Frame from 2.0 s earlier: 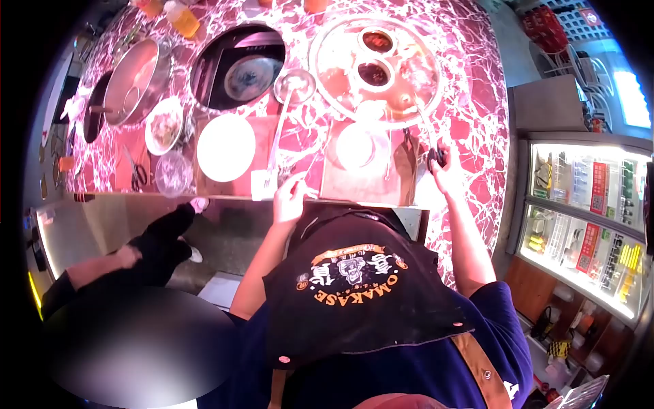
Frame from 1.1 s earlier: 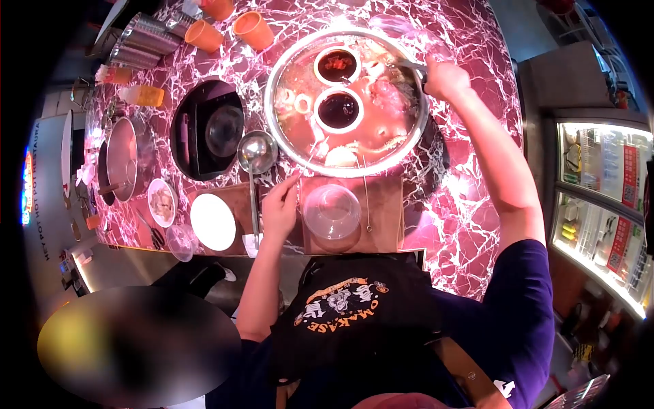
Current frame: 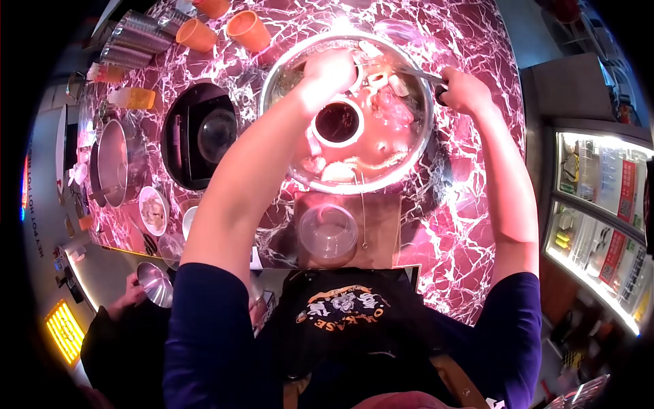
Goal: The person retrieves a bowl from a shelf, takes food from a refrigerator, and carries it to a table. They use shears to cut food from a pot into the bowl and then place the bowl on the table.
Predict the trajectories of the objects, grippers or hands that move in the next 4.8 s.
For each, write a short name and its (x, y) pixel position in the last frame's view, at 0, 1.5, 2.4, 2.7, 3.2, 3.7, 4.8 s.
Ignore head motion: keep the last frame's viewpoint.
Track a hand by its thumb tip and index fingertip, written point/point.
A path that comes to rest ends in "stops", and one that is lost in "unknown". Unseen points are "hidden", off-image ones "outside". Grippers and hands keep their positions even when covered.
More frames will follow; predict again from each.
black-handled kitchen shears: (427, 77) (410, 76) (423, 79) (430, 99) (415, 190) (396, 195) (389, 203)
thin two-pronged metal fork: (363, 65) (320, 120) (314, 268) (303, 275) (289, 277) (280, 278) (270, 280)
left hand: (345, 71)/(348, 68) (304, 135)/(310, 129) (301, 286)/(305, 276) (291, 293)/(294, 284) (286, 292)/(288, 287) (278, 291)/(280, 288) (271, 290)/(273, 288)
right hand: (448, 93)/(449, 81) (429, 93)/(429, 76) (436, 102)/(437, 83) (435, 119)/(440, 101) (416, 206)/(422, 195) (398, 223)/(411, 213) (386, 226)/(400, 218)

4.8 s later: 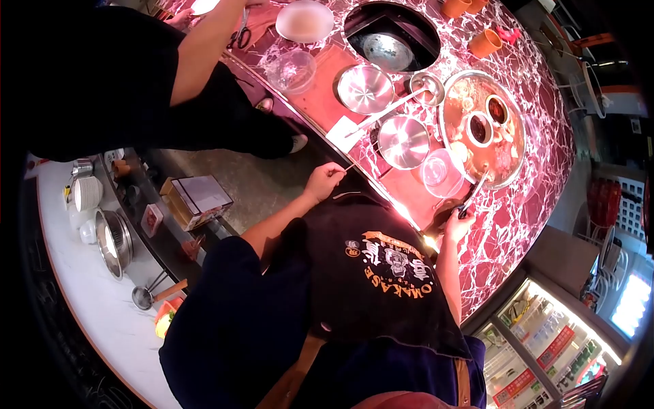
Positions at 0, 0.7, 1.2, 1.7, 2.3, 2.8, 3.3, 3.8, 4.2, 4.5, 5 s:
black-handled kitchen shears: (472, 195) (472, 196) (471, 199) (471, 198) (470, 199) (471, 199) (470, 200) (510, 187) (520, 152) (536, 161) (535, 163)
thin two-pronged metal fork: (354, 165) (357, 164) (361, 168) (360, 170) (363, 170) (364, 171) (365, 167) (370, 158) (401, 137) (484, 117) (520, 125)
left hand: (344, 173)/(345, 174) (347, 173)/(348, 174) (351, 174)/(352, 175) (351, 176)/(352, 176) (353, 177)/(354, 177) (355, 176)/(356, 177) (357, 173)/(357, 174) (362, 165)/(362, 166) (394, 144)/(395, 143) (472, 116)/(469, 115) (518, 123)/(516, 121)
right hand: (457, 208)/(468, 211) (457, 209)/(468, 211) (456, 208)/(468, 211) (457, 208)/(467, 211) (457, 209)/(468, 211) (456, 209)/(467, 212) (456, 210)/(466, 211) (500, 201)/(509, 200) (524, 167)/(529, 160) (533, 176)/(538, 170) (532, 176)/(538, 171)

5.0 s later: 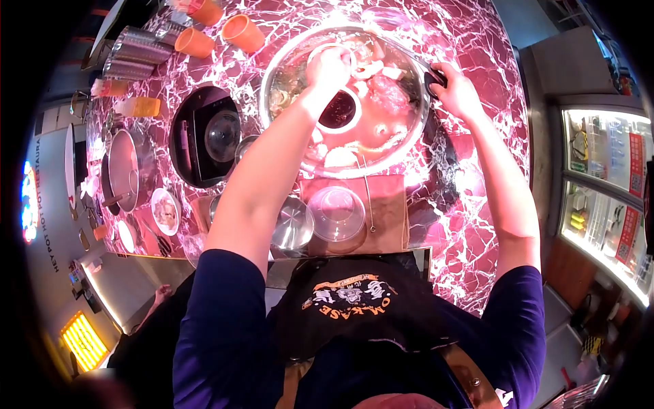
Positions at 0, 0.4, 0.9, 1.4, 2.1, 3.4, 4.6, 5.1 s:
black-handled kitchen shears: (421, 64) (446, 84) (414, 127) (304, 244) (314, 253) (302, 247) stops
thin two-pronged metal fork: (355, 53) (353, 46) (339, 110) (256, 248) (261, 258) (267, 252) (274, 255) (277, 251)
long pale piece of intestine: (374, 49) (377, 33) (368, 86) (263, 227) (274, 243) (280, 235) (286, 231) (286, 225)
left hand: (348, 56)/(348, 55) (333, 51)/(335, 47) (309, 114)/(315, 110) (246, 262)/(248, 253) (258, 268)/(258, 262) (262, 263)/(264, 257) (273, 262)/(277, 260) (278, 263)/(283, 262)
right hand: (433, 85)/(435, 66) (463, 110)/(469, 84) (433, 157)/(442, 121) (337, 259)/(319, 241) (341, 268)/(328, 249) (325, 260)/(313, 237) (330, 260)/(317, 241) (324, 261)/(311, 239)

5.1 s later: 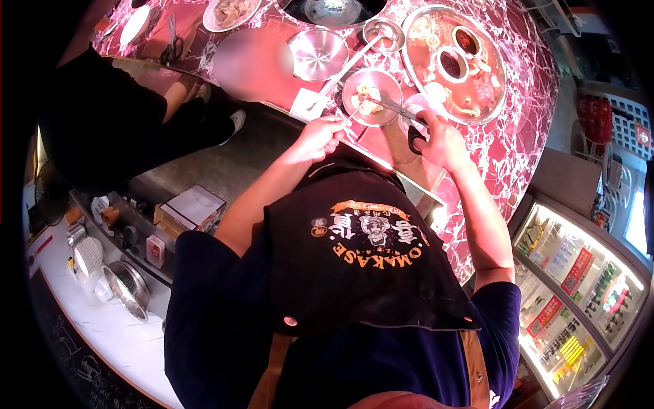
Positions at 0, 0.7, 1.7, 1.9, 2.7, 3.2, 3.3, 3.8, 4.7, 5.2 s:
black-handled kitchen shears: (405, 113) (508, 103) (505, 74) (511, 75) (510, 85) (526, 77) (518, 76) (517, 93) (523, 93) (517, 91)
thin two-pronged metal fork: (356, 110) (373, 89) (447, 59) (456, 54) (487, 53) (488, 62) (489, 61) (491, 46) (495, 49) (501, 53)
curved pale piece of intestine: hidden hidden hidden hidden hidden hidden hidden (504, 57) (518, 53) (521, 57)
left hand: (343, 122)/(348, 125) (360, 85)/(361, 88) (431, 61)/(431, 62) (441, 52)/(441, 54) (482, 43)/(478, 45) (480, 56)/(479, 59) (480, 57)/(481, 61) (483, 39)/(480, 41) (488, 47)/(489, 46) (495, 50)/(495, 49)
right hand: (419, 140)/(422, 116) (513, 127)/(517, 117) (509, 88)/(512, 81) (512, 87)/(516, 80) (518, 103)/(518, 91) (533, 92)/(533, 85) (526, 86)/(525, 82) (522, 109)/(524, 102) (525, 111)/(530, 105) (517, 107)/(523, 99)

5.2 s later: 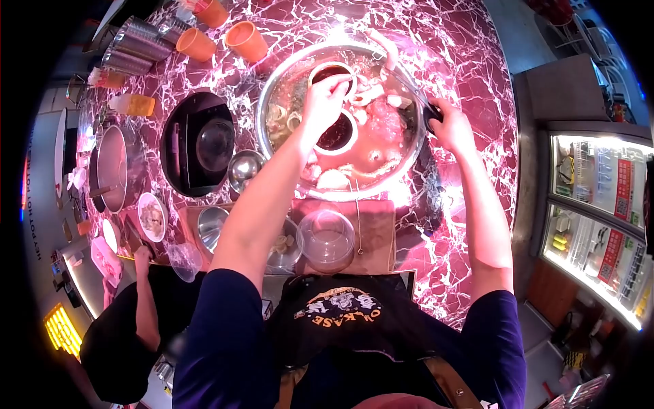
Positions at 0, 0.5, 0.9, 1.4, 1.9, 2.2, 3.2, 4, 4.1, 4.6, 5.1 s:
black-handled kitchen shears: (420, 98) (378, 165) (304, 258) (300, 270) (295, 274) (291, 263) (289, 274) (304, 283) (300, 281) (297, 266) (317, 272)
thin two-pronged metal fork: (359, 77) (290, 157) (251, 268) (256, 279) (254, 281) (255, 282) (262, 280) (262, 278) (263, 278) (265, 280) (278, 292)
curved pale piece of intestine: (388, 53) (323, 118) (261, 240) (261, 249) (260, 254) (262, 249) (275, 246) (275, 247) (276, 247) (279, 238) (282, 236)
left hand: (347, 84)/(350, 78) (277, 181)/(282, 169) (250, 281)/(249, 274) (255, 290)/(254, 283) (254, 292)/(252, 286) (254, 293)/(253, 287) (261, 294)/(266, 287) (261, 293)/(266, 285) (262, 293)/(268, 286) (264, 295)/(270, 289) (272, 301)/(275, 293)
right hand: (431, 123)/(435, 102) (400, 203)/(404, 167) (336, 272)/(318, 251) (326, 284)/(314, 265) (323, 291)/(309, 270) (316, 277)/(306, 257) (314, 296)/(305, 275) (327, 302)/(320, 282) (321, 301)/(317, 279) (320, 284)/(314, 266) (330, 284)/(320, 270)

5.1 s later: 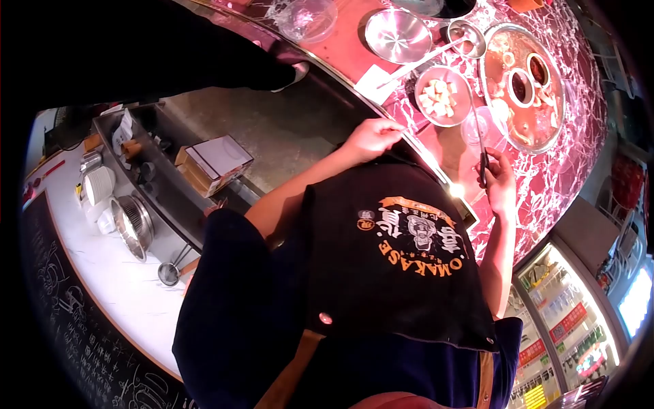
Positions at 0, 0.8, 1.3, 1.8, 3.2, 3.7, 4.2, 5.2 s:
black-handled kitchen shears: (481, 149) (510, 178) (504, 175) (536, 163) (568, 123) (580, 144) (536, 170) (544, 162)
thin two-pronged metal fork: (417, 133) (419, 134) (395, 136) (415, 116) (543, 95) (556, 104) (513, 111) (528, 112)
pale chunk of meat: hidden hidden hidden hidden (571, 112) (575, 118) (542, 138) (533, 132)
left hand: (400, 135)/(405, 132) (401, 142)/(399, 143) (373, 141)/(372, 139) (398, 121)/(399, 118) (530, 90)/(528, 90) (547, 101)/(547, 99) (501, 108)/(504, 108) (522, 98)/(521, 102)
right hand: (483, 168)/(485, 151) (506, 185)/(512, 177) (502, 180)/(507, 175) (527, 179)/(535, 174) (571, 142)/(572, 130) (575, 172)/(584, 158) (532, 198)/(545, 182) (542, 185)/(548, 173)

